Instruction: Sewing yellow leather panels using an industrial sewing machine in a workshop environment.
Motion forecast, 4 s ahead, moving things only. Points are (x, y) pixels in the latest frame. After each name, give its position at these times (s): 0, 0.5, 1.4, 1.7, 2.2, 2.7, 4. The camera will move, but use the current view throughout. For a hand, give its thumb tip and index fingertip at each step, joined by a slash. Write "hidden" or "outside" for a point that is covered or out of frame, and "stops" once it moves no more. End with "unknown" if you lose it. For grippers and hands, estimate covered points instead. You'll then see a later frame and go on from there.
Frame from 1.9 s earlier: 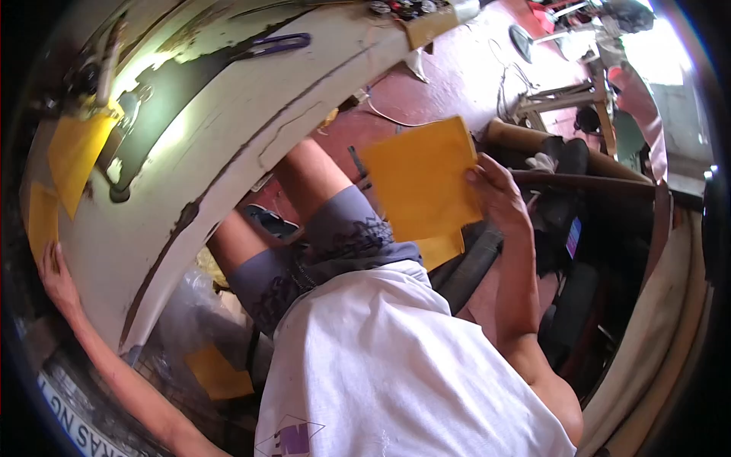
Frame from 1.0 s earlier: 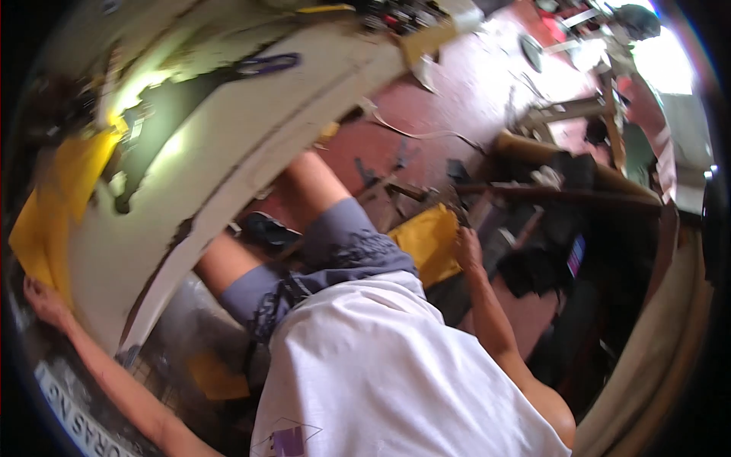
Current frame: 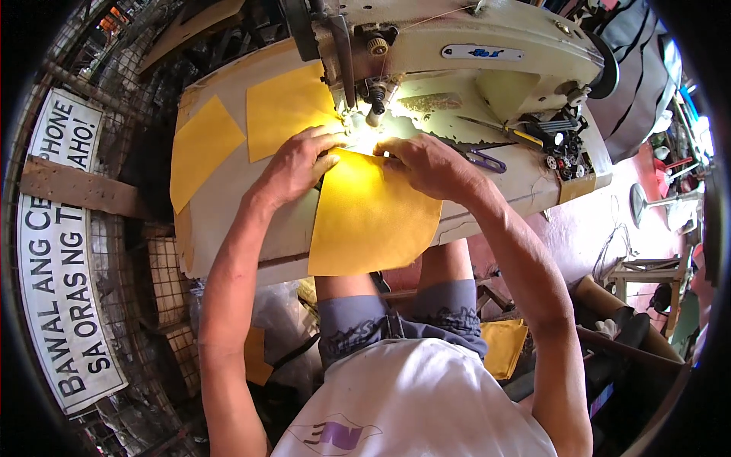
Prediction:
left hand: (333, 157)/(341, 140) (336, 159)/(347, 147) (336, 170)/(343, 155) (340, 165)/(343, 151) (345, 152)/(340, 144) (342, 147)/(338, 142) (352, 178)/(346, 161)
right hand: (389, 168)/(384, 156) (409, 178)/(400, 161) (410, 192)/(398, 168) (396, 177)/(405, 170) (386, 164)/(397, 155) (388, 162)/(400, 150) (398, 182)/(385, 170)

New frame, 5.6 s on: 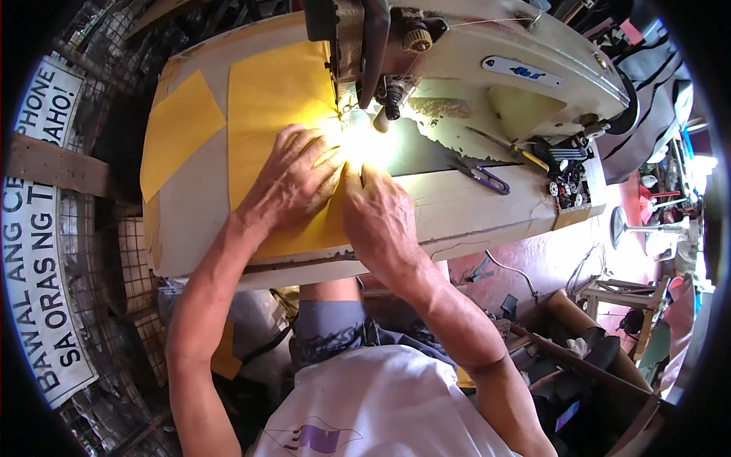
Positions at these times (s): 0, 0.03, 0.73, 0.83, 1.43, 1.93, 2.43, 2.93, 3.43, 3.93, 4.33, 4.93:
yellow leather panel: (288, 192) (289, 191) (292, 176) (289, 179) (286, 173) (288, 174) (288, 174) (294, 173) (291, 175) (289, 177) (288, 162) (281, 123)
left hand: (333, 173)/(343, 147) (335, 176)/(344, 149) (333, 168)/(343, 143) (333, 168)/(341, 144) (343, 200)/(354, 175) (343, 199)/(352, 177) (344, 202)/(355, 185) (344, 212)/(357, 198) (346, 213)/(356, 197) (341, 219)/(356, 200) (341, 210)/(354, 190) (329, 171)/(340, 151)
right hand: (353, 202)/(354, 184) (354, 202)/(354, 183) (363, 186)/(371, 178) (357, 191)/(368, 184) (363, 216)/(367, 197) (371, 229)/(372, 204) (365, 246)/(370, 216) (388, 242)/(381, 212) (373, 258)/(369, 224) (373, 262)/(370, 225) (371, 256)/(366, 218) (358, 221)/(362, 181)

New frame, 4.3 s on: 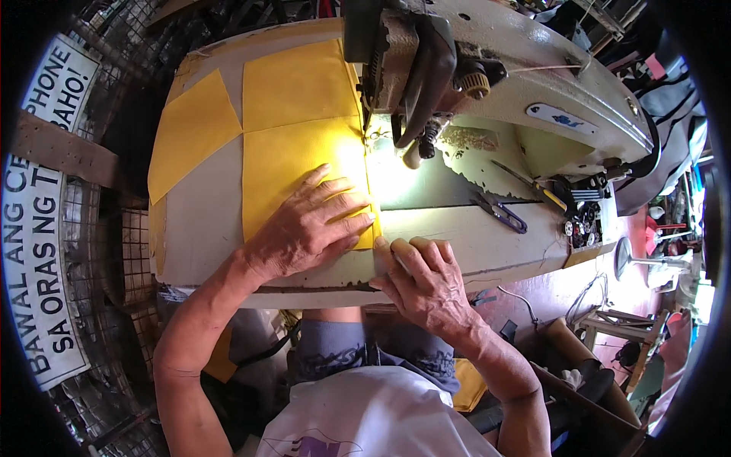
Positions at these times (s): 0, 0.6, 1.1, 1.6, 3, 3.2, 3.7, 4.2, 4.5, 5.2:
yellow leather panel: (300, 86) (300, 86) (300, 86) (300, 86) (314, 46) (313, 2) (353, 278) (521, 385) (473, 383) (473, 383)
yellow leather panel: (306, 183) (302, 139) (302, 115) stops
yellow leather panel: (191, 131) (191, 131) (191, 131) (191, 131) (191, 131) (191, 131) (191, 131) (191, 131) (160, 125) (375, 254)
purple thread snips: (500, 213) (500, 213) (500, 213) (501, 210) (409, 56) (440, 93) (515, 222) stops
left hand: (356, 236)/(372, 217) (348, 194)/(360, 174) (338, 164)/(354, 146) (351, 91)/(359, 77) (347, 51)/(345, 39) (291, 7)/outside (357, 354)/(365, 322) (183, 137)/(181, 127) (136, 150)/(132, 141) (366, 216)/(367, 187)
right hand: (382, 284)/(382, 247) (372, 249)/(381, 208) (371, 222)/(388, 188) (514, 224)/(510, 200) (428, 105)/(417, 92) (482, 201)/(481, 180) (403, 290)/(392, 267) (540, 389)/(542, 379) (494, 378)/(505, 368) (417, 212)/(412, 191)

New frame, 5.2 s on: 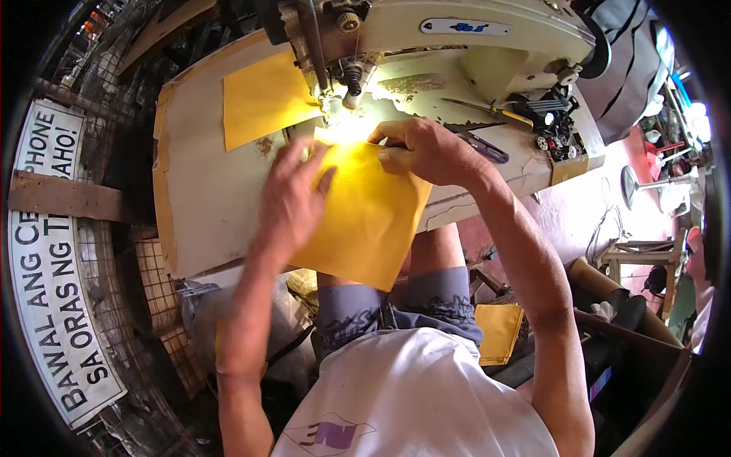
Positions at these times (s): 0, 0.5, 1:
left hand: (335, 171)/(329, 147) (325, 139)/(332, 130) (319, 159)/(328, 146)

